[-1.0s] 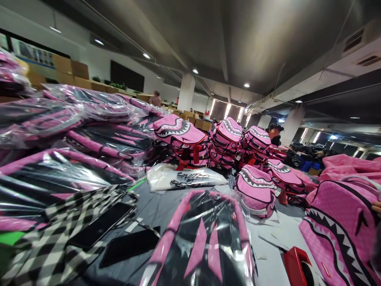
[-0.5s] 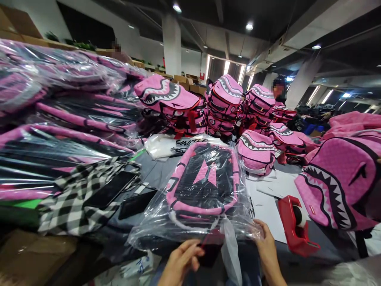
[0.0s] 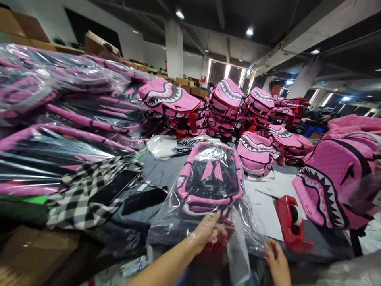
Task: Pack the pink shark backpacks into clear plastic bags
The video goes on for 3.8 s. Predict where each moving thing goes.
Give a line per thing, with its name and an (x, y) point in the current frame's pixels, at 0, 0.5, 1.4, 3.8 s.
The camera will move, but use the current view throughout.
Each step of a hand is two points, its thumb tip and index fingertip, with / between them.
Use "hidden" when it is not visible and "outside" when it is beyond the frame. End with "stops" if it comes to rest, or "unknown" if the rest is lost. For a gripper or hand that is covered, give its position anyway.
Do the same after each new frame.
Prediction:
clear plastic bag with pink shark backpack: (207, 195) (206, 197) (205, 194) (209, 210)
dark red hang tag: (219, 237) (230, 243) hidden hidden
left hand: (224, 213)/(221, 230) (233, 242)/(231, 236) (234, 262)/(233, 264) (139, 251)/(146, 244)
right hand: (265, 251)/(263, 250) (246, 237)/(243, 227) (252, 285)/(249, 266) (274, 264)/(277, 271)

